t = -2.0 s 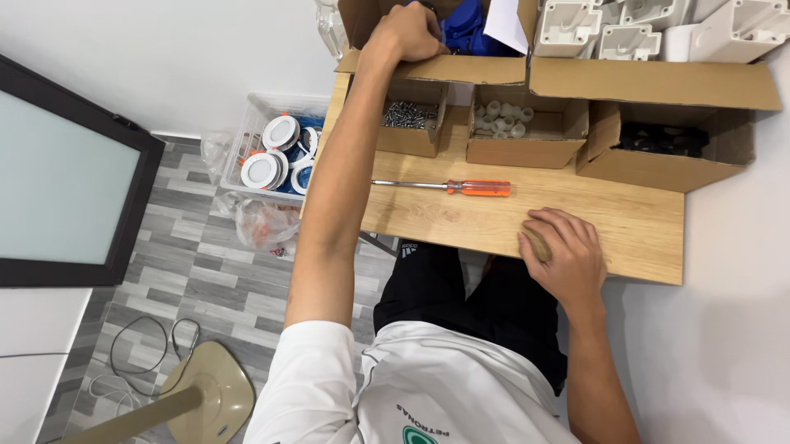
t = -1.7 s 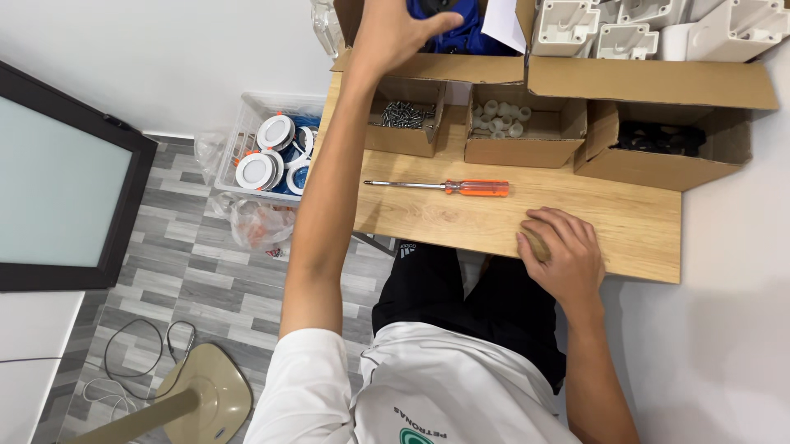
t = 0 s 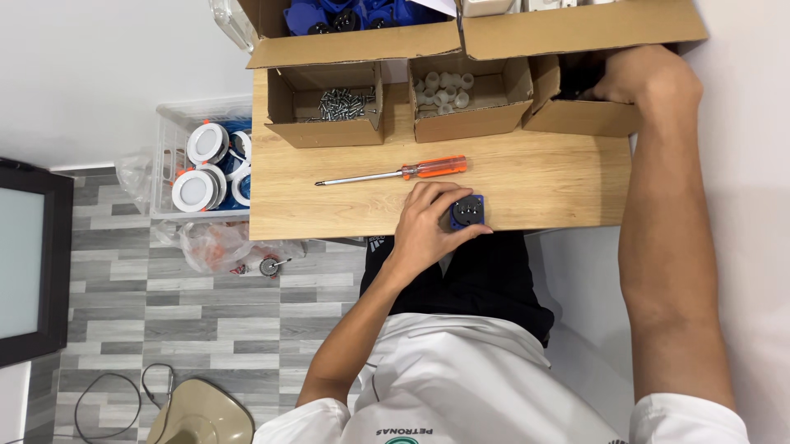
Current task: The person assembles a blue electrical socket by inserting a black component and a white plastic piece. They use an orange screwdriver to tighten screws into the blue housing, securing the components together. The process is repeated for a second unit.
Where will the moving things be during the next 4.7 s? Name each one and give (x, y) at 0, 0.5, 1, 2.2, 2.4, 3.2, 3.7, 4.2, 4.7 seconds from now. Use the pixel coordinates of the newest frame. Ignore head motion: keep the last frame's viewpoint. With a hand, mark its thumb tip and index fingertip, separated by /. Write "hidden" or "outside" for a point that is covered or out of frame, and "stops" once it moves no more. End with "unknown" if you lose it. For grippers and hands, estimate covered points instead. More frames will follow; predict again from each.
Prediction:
black square gasket: hidden hidden hidden (468, 190) (468, 192) (465, 200) (467, 202) (467, 209) (464, 212)
left hand: (491, 237)/(473, 198) (490, 235)/(473, 197) (487, 236)/(468, 188) (457, 211)/(464, 209) (456, 212)/(465, 208) (453, 215)/(461, 211) (458, 217)/(463, 212) (449, 224)/(456, 229) (467, 243)/(447, 216)
right hand: (601, 100)/(609, 101) (605, 104)/(610, 84) (637, 84)/(628, 72) (485, 214)/(483, 201) (488, 212)/(483, 204) (486, 218)/(481, 211) (482, 219)/(478, 212) (486, 224)/(477, 222) (481, 230)/(478, 229)

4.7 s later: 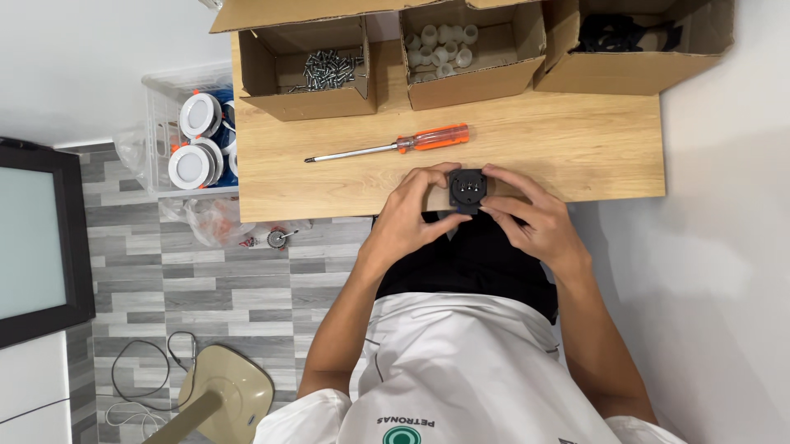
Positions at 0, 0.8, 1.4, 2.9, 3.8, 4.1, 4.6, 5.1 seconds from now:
blue socket with flip lid: (467, 190) (462, 186) (458, 183) (417, 180) (446, 165) (463, 170) stops
black square gasket: (467, 190) (462, 186) (458, 187) (418, 175) hidden hidden hidden hidden
left hand: (469, 224)/(447, 196) (469, 220)/(444, 183) (466, 215)/(445, 179) (427, 218)/(392, 158) (458, 196)/(446, 147) (472, 192)/(462, 151) (477, 194)/(471, 156) (473, 196)/(469, 165)
right hand: (485, 210)/(481, 209) (505, 176)/(497, 164) (478, 180)/(477, 169) unknown

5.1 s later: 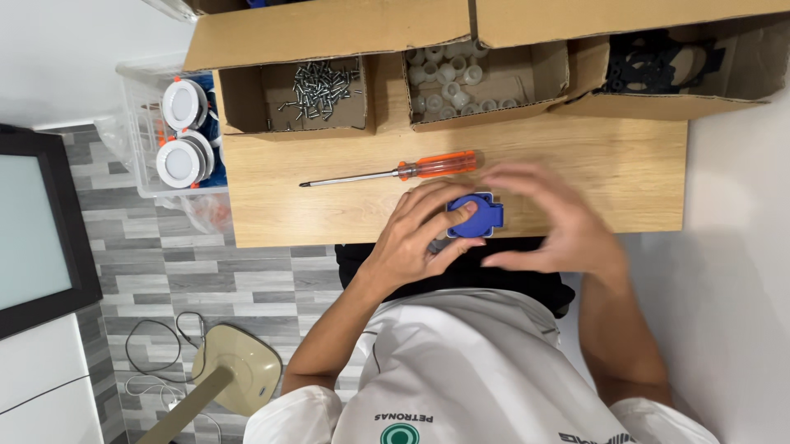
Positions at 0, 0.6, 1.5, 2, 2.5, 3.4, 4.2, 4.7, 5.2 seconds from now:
blue socket with flip lid: (474, 215) (472, 217) (475, 215) (474, 217) (451, 224) (453, 234) (452, 242) (459, 247) (437, 250)
white plastic socket housing: (475, 212) (468, 216) (465, 218) (465, 218) (453, 219) (461, 219) (463, 220) (460, 214) (434, 216)
small white threaded plug: hidden hidden hidden (481, 94) (512, 215) (492, 227) (492, 230) hidden hidden
left hand: (482, 244)/(478, 212) (477, 244)/(475, 211) (482, 247)/(472, 199) (477, 246)/(467, 201) (468, 250)/(443, 204) (469, 250)/(448, 215) (465, 247)/(451, 225) (457, 245)/(456, 240) (436, 252)/(438, 251)
right hand: (483, 261)/(486, 183) (441, 91)/(455, 96) (487, 83)/(461, 59) (489, 104)/(477, 98) (512, 229)/(514, 208) (496, 234)/(495, 227) (486, 241)/(491, 231) (496, 216)/(484, 220) (469, 195)/(489, 232)

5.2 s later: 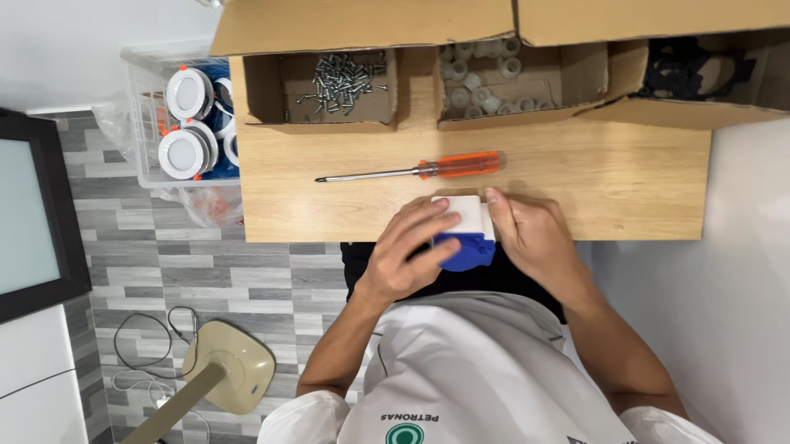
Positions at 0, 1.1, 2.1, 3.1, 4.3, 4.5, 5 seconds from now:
blue socket with flip lid: (464, 250) (455, 215) (455, 214) (455, 214) (455, 214) (457, 214) (470, 211)
white plastic socket housing: (462, 216) (444, 216) (448, 215) (448, 215) (448, 215) (451, 217) (462, 214)
orange screwdriver: (425, 169) (455, 78) (569, 123) (595, 234) (630, 201) (605, 179) (559, 174)
small metal screw: hidden hidden (372, 112) (418, 243) (458, 221) (478, 211) (493, 213)
left hand: (462, 252)/(467, 251) (461, 240)/(449, 203) (421, 238)/(398, 186) (429, 256)/(406, 252) (485, 274)/(448, 196) (491, 259)/(467, 184) (500, 250)/(486, 190)
right hand: (494, 195)/(511, 234) (531, 96)/(519, 59) (725, 164)/(648, 116) (734, 242)/(728, 207) (773, 199)/(684, 173) (734, 176)/(683, 120) (589, 162)/(637, 76)

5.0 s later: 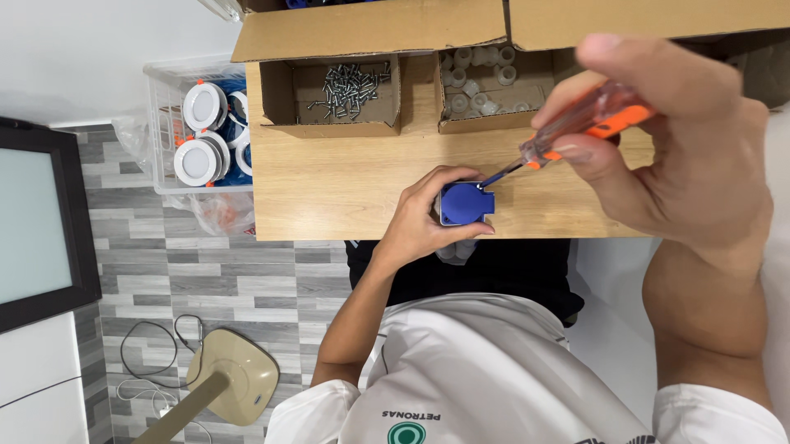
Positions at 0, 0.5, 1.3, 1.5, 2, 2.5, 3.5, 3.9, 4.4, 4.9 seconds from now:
orange screwdriver: (538, 152) (523, 144) (522, 154) (528, 157) (524, 170) (519, 178) (525, 185) (521, 184) (528, 188) (522, 177)
right hand: (563, 138)/(598, 56) (514, 156)/(542, 62) (525, 183)/(547, 80) (485, 180)/(538, 87) (557, 190)/(533, 116) (470, 212)/(529, 123) (519, 212)/(521, 159) (515, 213)/(529, 127) (544, 223)/(518, 170) (481, 197)/(547, 130)

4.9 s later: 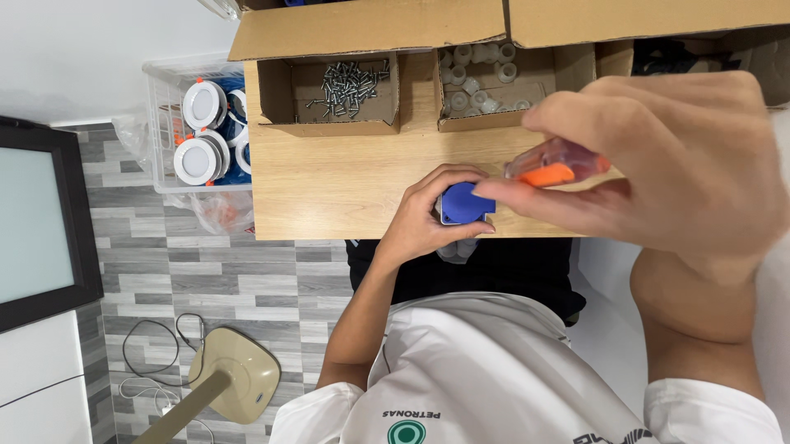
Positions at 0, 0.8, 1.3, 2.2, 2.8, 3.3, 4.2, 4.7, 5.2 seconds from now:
orange screwdriver: (523, 171) (519, 181) (522, 192) (511, 188) (514, 194) (498, 177) (376, 84) (386, 77) (472, 104)
left hand: (496, 239)/(487, 188) (495, 238)/(486, 189) (495, 239)/(485, 190) (496, 240)/(485, 191) (494, 239)/(484, 189) (504, 233)/(476, 184) (494, 232)/(474, 189) (496, 231)/(474, 188) (487, 244)/(464, 182)
right hand: (481, 192)/(549, 123) (482, 218)/(537, 123) (544, 224)/(527, 167) (548, 205)/(526, 168) (583, 177)/(512, 181) (521, 187)/(522, 138) (406, 107)/(408, 87) (400, 91)/(393, 65) (522, 119)/(588, 95)

